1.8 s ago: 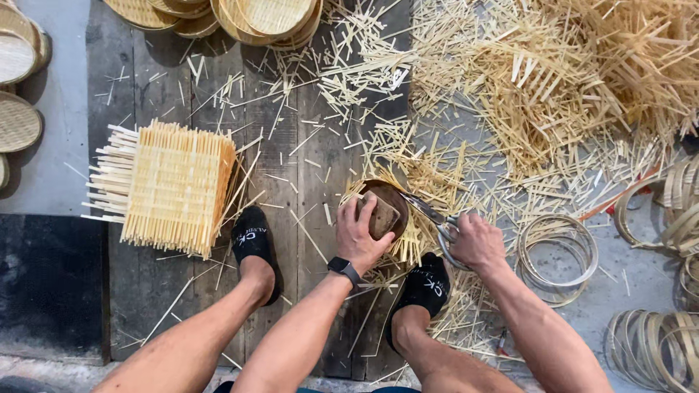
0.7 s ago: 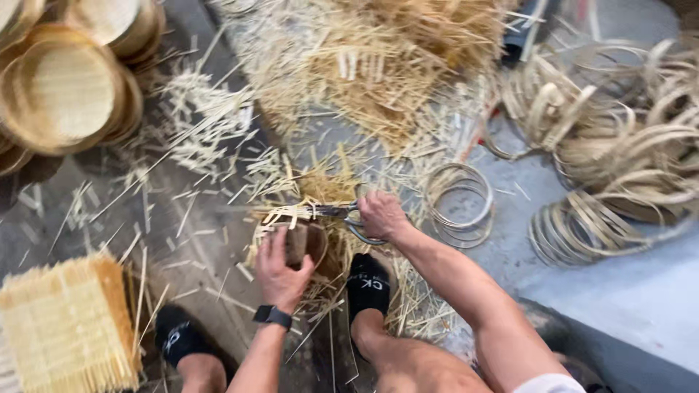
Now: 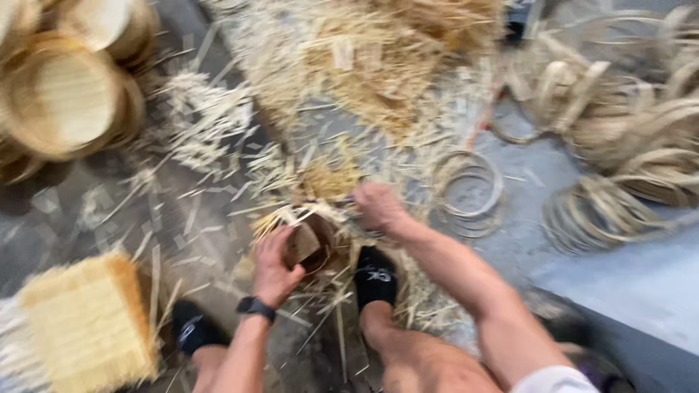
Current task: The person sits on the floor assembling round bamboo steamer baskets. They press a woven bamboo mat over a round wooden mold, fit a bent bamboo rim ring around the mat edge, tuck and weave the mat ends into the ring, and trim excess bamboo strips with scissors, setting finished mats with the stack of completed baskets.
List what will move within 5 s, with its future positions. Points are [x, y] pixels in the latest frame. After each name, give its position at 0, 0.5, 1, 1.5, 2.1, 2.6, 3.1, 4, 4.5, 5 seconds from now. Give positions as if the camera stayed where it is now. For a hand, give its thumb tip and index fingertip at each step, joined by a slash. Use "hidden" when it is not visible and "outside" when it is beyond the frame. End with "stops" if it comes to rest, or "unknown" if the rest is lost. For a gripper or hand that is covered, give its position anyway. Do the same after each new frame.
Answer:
metal scissors: [344, 213] [347, 202] [348, 200] [339, 194] [342, 196] [348, 193] [367, 187] [361, 152] stops
round wooden mold: [305, 242] [297, 234] [294, 233] [296, 231] [298, 234] [297, 236] [297, 237] [313, 240] [312, 240] [301, 229]
round woven bamboo basket: [299, 238] [282, 232] [278, 231] [279, 230] [281, 234] [280, 237] [283, 238] [298, 241] [301, 243] [291, 233]
left hand: [301, 264]/[293, 227] [309, 252]/[291, 221] [316, 240]/[270, 223] [314, 241]/[267, 218] [304, 252]/[281, 213] [290, 259]/[301, 218] [291, 242]/[271, 210] [282, 213]/[267, 209] [287, 239]/[281, 238] [300, 255]/[302, 248]
right hand: [360, 212]/[357, 199] [361, 204]/[372, 195] [370, 206]/[374, 191] [371, 196]/[367, 186] [370, 195]/[369, 187] [369, 197]/[380, 191] [368, 189]/[392, 170] [327, 216]/[332, 212] [333, 221]/[336, 225] [329, 235]/[327, 241]

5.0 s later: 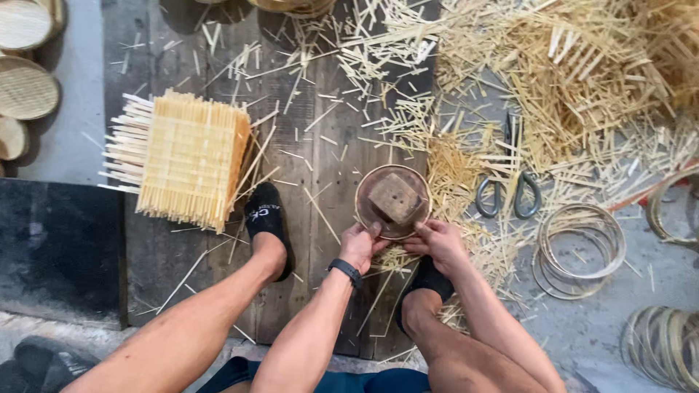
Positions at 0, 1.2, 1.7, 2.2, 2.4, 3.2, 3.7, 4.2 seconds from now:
round wooden mold: [393, 201] [416, 196] [430, 208] [425, 207] [406, 206] [379, 196] hidden hidden
round woven bamboo basket: [393, 202] [413, 185] [381, 196] outside stops
woven bamboo mat: hidden hidden hidden hidden [192, 154] [170, 138] [381, 199] [375, 203]
left hand: [377, 222]/[381, 217] [401, 170]/[401, 168] [364, 166]/[362, 169] [369, 127]/[374, 153] [384, 185]/[391, 190] [171, 149]/[159, 132] [369, 247]/[375, 222] [337, 205]/[332, 197]
right hand: [416, 222]/[409, 226] [399, 212]/[431, 199] [434, 216]/[444, 202] [441, 214]/[442, 196] [446, 203]/[424, 193] [419, 203]/[410, 203] [415, 202]/[415, 191] [410, 208]/[416, 198]

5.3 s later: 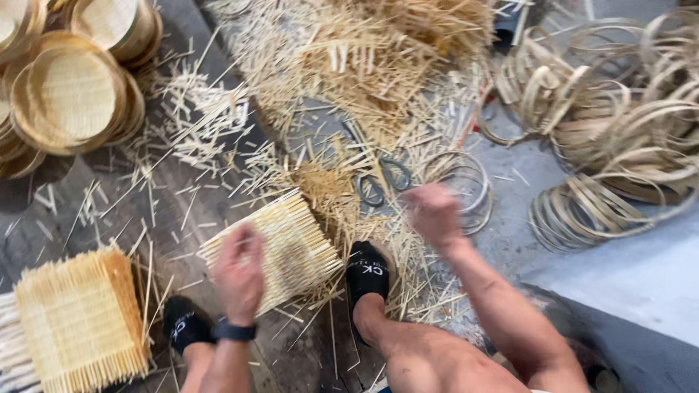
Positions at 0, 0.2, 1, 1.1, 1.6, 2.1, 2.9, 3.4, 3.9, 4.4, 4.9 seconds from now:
bamboo rim ring: hidden [300, 244] [324, 303] [310, 275] [291, 232] [278, 242] [269, 237] [281, 231] stops
left hand: [257, 238]/[246, 227] [282, 220]/[295, 213] [251, 230]/[277, 256] [236, 224]/[261, 237] [234, 199]/[240, 221] [221, 209]/[220, 232] [212, 216]/[223, 232] [242, 238]/[238, 234] [244, 242]/[240, 236] [251, 239]/[245, 232] [253, 241]/[249, 236]
right hand: [414, 200]/[407, 201] [329, 258]/[331, 248] [282, 254]/[280, 245] [291, 222]/[289, 214] [306, 167]/[311, 194] [291, 178]/[301, 205] [307, 191]/[301, 212] [307, 206]/[307, 198] [305, 207]/[306, 199] [309, 204]/[310, 198] [303, 208]/[304, 198]

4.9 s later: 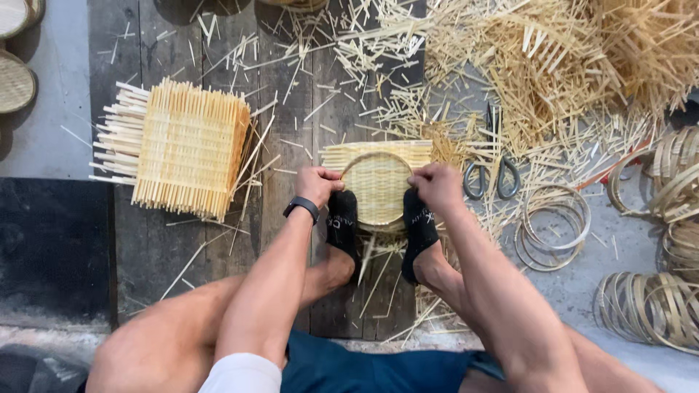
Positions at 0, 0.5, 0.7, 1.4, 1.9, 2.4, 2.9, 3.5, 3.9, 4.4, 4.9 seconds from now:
metal scissors: [491, 157] [491, 157] [491, 157] [491, 157] [492, 157] [492, 221] [485, 177] [455, 205] [452, 198] [436, 190] [430, 187]
round wooden mold: hidden hidden hidden [391, 177] [364, 186] [371, 182] [374, 187] [381, 185] [388, 190] stops
woven bamboo mat: [377, 186] [386, 185] [388, 183] [394, 173] [376, 187] [381, 177] [382, 184] [387, 185] [394, 188] [389, 187] [388, 186]
bamboo rim ring: [377, 189] [384, 193] [387, 193] [389, 171] [364, 186] [370, 181] [372, 187] [380, 185] [387, 189] stops
left hand: [343, 180]/[342, 173] [376, 161]/[378, 156] [377, 157]/[378, 156] [385, 170]/[380, 153] [371, 217]/[359, 199] [387, 200]/[385, 174] [390, 207]/[368, 165] [393, 207]/[372, 164] [396, 216]/[381, 169] [379, 217]/[386, 169] [388, 211]/[377, 164]
right hand: [408, 177]/[413, 169] [360, 227]/[361, 191] [370, 208]/[371, 177] [489, 163]/[491, 164] [472, 187]/[502, 167] [483, 244]/[487, 237] [462, 193]/[473, 206] [440, 223]/[458, 222] [451, 206]/[471, 201] [438, 198]/[462, 186] [434, 198]/[459, 183]

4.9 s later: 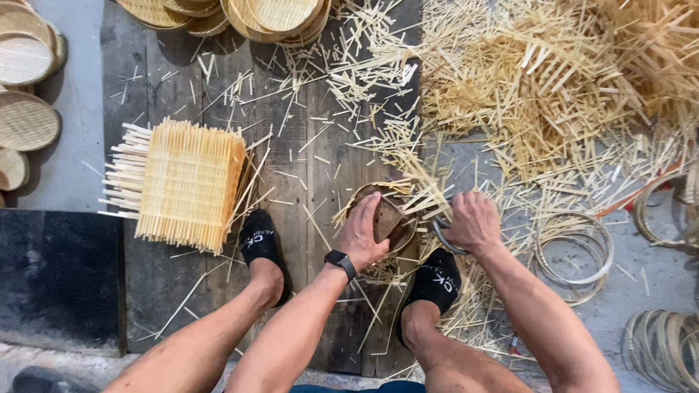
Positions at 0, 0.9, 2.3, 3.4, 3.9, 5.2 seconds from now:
metal scissors: [433, 214] [440, 212] [430, 207] [498, 191] stops
round wooden mold: [383, 219] [378, 219] [384, 222] [380, 225] [390, 233] [393, 219]
woven bamboo mat: [380, 219] [376, 218] [384, 219] [381, 223] [393, 230] [392, 208]
bamboo rim ring: [381, 218] [376, 218] [384, 219] [381, 223] [393, 230] [392, 208]
left hand: [388, 239]/[376, 192] [380, 245]/[379, 202] [371, 239]/[392, 202] [369, 192]/[360, 189] [387, 189]/[383, 187] [368, 225]/[366, 212]
right hand: [440, 223]/[468, 208] [445, 221]/[466, 210] [449, 217]/[465, 203] [471, 217]/[497, 210] [419, 215]/[422, 215] [418, 232]/[423, 224]

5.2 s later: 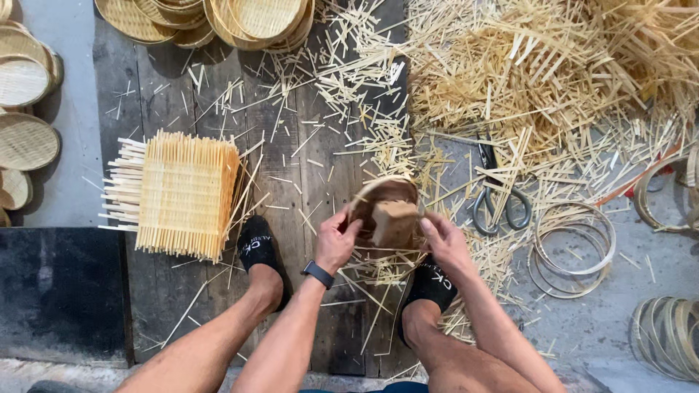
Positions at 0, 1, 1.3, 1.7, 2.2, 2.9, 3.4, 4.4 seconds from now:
round wooden mold: [390, 216] [396, 215] [401, 205] [427, 224] [401, 221] [376, 201] [377, 199] hidden
woven bamboo mat: [386, 205] [387, 202] [390, 193] [319, 140] outside stops
bamboo rim ring: [386, 205] [387, 202] [390, 193] [319, 140] outside stops
woven bamboo mat: [185, 195] [185, 195] [185, 195] [185, 195] [185, 195] [179, 186] [209, 124] [373, 201]
left hand: [364, 224]/[362, 211] [380, 200]/[380, 187] [380, 187]/[385, 183] [287, 92]/[303, 115] [377, 184]/[381, 213] [227, 195]/[200, 178] [243, 191]/[237, 170] [310, 202]/[312, 202]
right hand: [415, 228]/[421, 220] [383, 236]/[410, 209] [395, 229]/[416, 205] [445, 236]/[443, 211] [421, 232]/[417, 207] [407, 219]/[402, 228] [441, 205]/[423, 206] [423, 205]/[422, 200]

